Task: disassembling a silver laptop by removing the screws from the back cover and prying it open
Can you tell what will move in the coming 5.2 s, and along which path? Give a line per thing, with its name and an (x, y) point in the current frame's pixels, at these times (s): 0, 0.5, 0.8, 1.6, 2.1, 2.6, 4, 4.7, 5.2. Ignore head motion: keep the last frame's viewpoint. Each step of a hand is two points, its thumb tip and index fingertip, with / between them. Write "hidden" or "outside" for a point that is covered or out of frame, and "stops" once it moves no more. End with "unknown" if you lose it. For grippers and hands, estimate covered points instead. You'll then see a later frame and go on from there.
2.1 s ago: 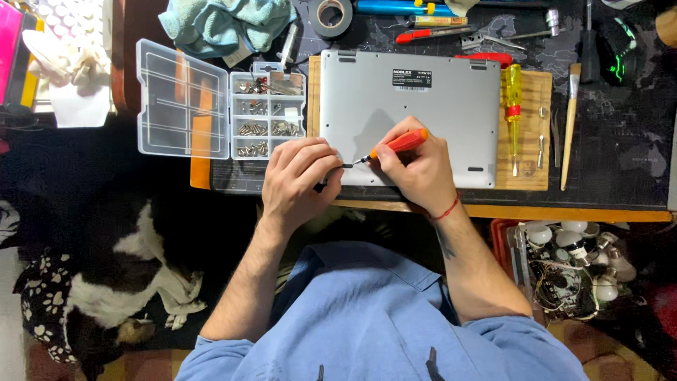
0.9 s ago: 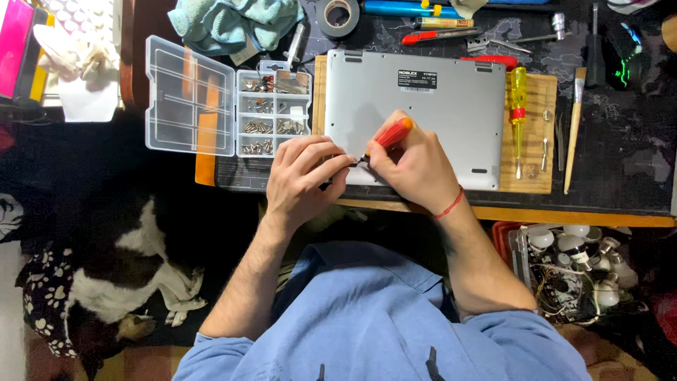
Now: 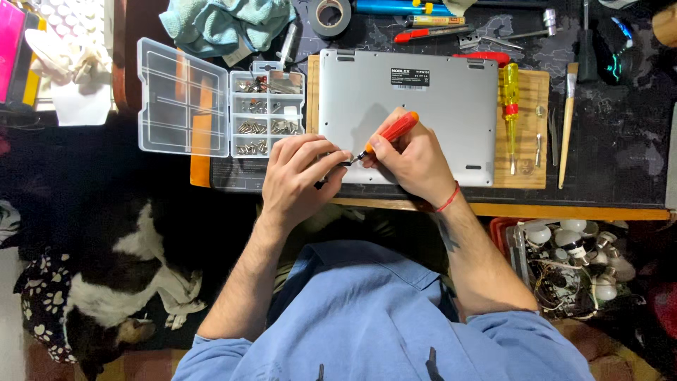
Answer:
left hand: (342, 165)/(346, 158) (342, 166)/(348, 165) (344, 165)/(346, 164) (341, 162)/(342, 161) (342, 159)/(342, 161) (335, 159)/(345, 156) (339, 160)/(340, 159) (322, 165)/(340, 163) (323, 166)/(343, 167)

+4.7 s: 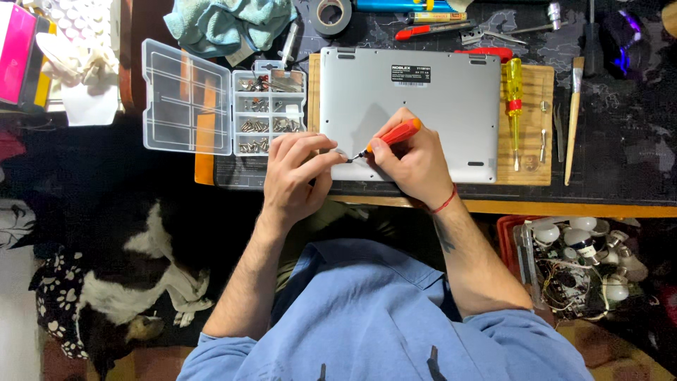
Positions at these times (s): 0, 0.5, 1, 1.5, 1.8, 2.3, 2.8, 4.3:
left hand: (322, 163)/(340, 160) (323, 163)/(343, 165) (321, 159)/(339, 167) (314, 157)/(335, 163) (306, 157)/(329, 159) (316, 163)/(338, 164) (317, 159)/(336, 169) (327, 164)/(339, 165)

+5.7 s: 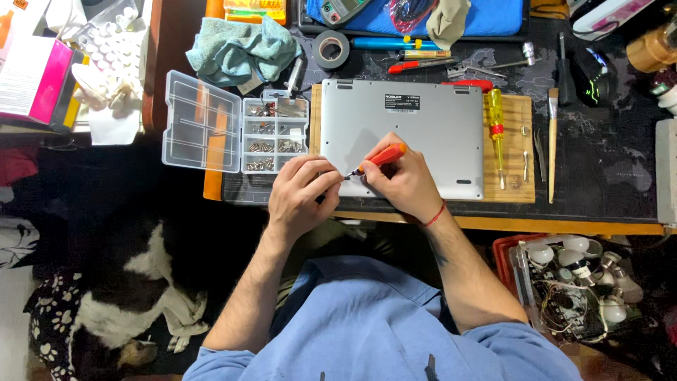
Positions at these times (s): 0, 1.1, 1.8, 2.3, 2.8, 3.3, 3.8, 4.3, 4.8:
red and orange screwdriver: (379, 159) (380, 159) (381, 160) (389, 156) (412, 145) (465, 163) (481, 172) (479, 182) (478, 187)
left hand: (337, 178)/(340, 178) (336, 177)/(337, 179) (329, 178)/(336, 181) (335, 181)/(343, 181) (335, 177)/(343, 171) (334, 173)/(329, 172) (347, 185)/(346, 172) (368, 196)/(372, 176) (377, 198)/(382, 175)
right hand: (363, 160)/(367, 156) (364, 162)/(367, 160) (363, 160)/(367, 158) (372, 157)/(375, 157) (402, 140)/(401, 147) (456, 157)/(456, 154) (470, 168)/(470, 163) (472, 181)/(470, 173) (472, 187)/(468, 181)

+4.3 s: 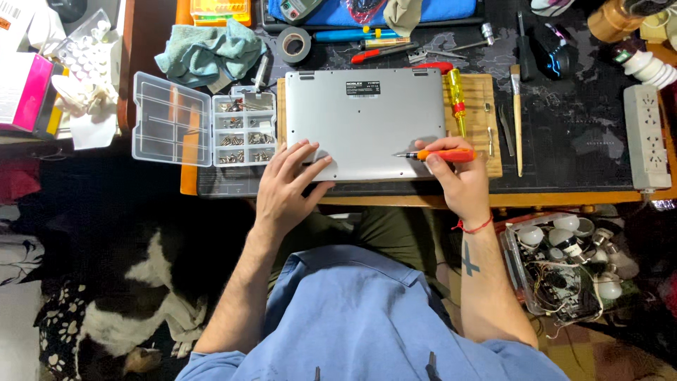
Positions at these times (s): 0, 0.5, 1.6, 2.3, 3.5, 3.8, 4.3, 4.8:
silver laptop: (365, 125) (366, 125) (372, 126) (374, 125) (380, 133) (378, 130) stops
red and orange screwdriver: (436, 156) (436, 161) (464, 157) (462, 157) (480, 160) (484, 150) (491, 147) (487, 159)
left hand: (333, 179)/(332, 157) (344, 181)/(343, 157) (343, 177)/(330, 164) (316, 168)/(329, 162) (313, 162)/(328, 160) (315, 161)/(325, 154) (344, 156)/(356, 147) (348, 145)/(360, 138)
right hand: (428, 155)/(428, 149) (430, 161)/(427, 156) (461, 154)/(452, 151) (456, 153)/(454, 149) (471, 156)/(468, 153) (477, 145)/(474, 142) (486, 140)/(478, 140) (474, 152)/(476, 142)

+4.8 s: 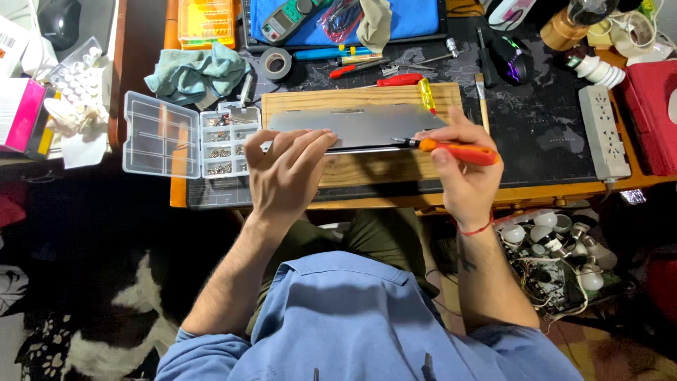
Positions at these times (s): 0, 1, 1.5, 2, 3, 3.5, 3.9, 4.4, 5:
red and orange screwdriver: (450, 151) (438, 146) (432, 147) (418, 156) (416, 172) (416, 171) (419, 166) (411, 174) (394, 198)
left hand: (326, 147)/(335, 139) (331, 142)/(328, 128) (328, 144)/(325, 128) (328, 148)/(325, 132) (328, 152)/(327, 137) stops
right hand: (437, 145)/(439, 137) (414, 151)/(421, 136) (409, 151)/(415, 134) (393, 148)/(398, 140) (388, 166)/(387, 161) (389, 167)/(388, 160) (388, 164)/(391, 158) (382, 168)/(380, 163) (376, 176)/(368, 180)

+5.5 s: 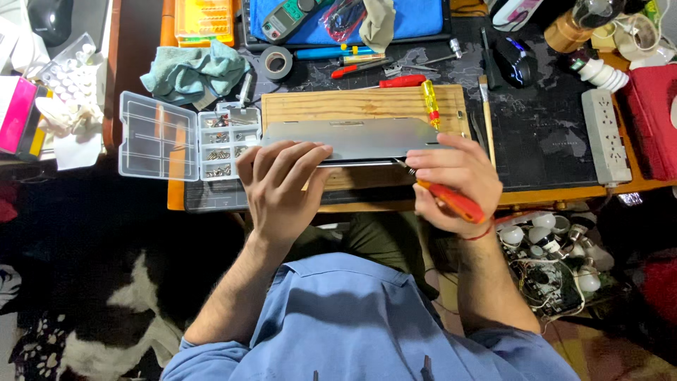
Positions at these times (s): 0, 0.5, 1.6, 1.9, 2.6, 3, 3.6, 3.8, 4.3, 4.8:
silver laptop: (352, 142) (357, 141) (357, 141) (357, 141) (363, 137) stops
red and orange screwdriver: (442, 194) (451, 187) (445, 198) (447, 198) (486, 195) (486, 190) (468, 201) (474, 198) (500, 191) (481, 207)
left hand: (331, 163)/(329, 148) (332, 162)/(330, 149) (333, 163)/(334, 165) (332, 163)/(338, 168) (332, 157)/(333, 165) (331, 156)/(332, 165) (332, 155)/(336, 163) (332, 154)/(335, 163) (327, 155)/(333, 165) (328, 155)/(320, 157)
right hand: (410, 184)/(416, 176) (419, 177)/(423, 172) (412, 184)/(415, 175) (414, 183)/(418, 174) (454, 183)/(459, 177) (455, 178)/(458, 175) (440, 184)/(442, 178) (440, 184)/(447, 176) (468, 175)/(476, 172) (445, 190)/(454, 182)

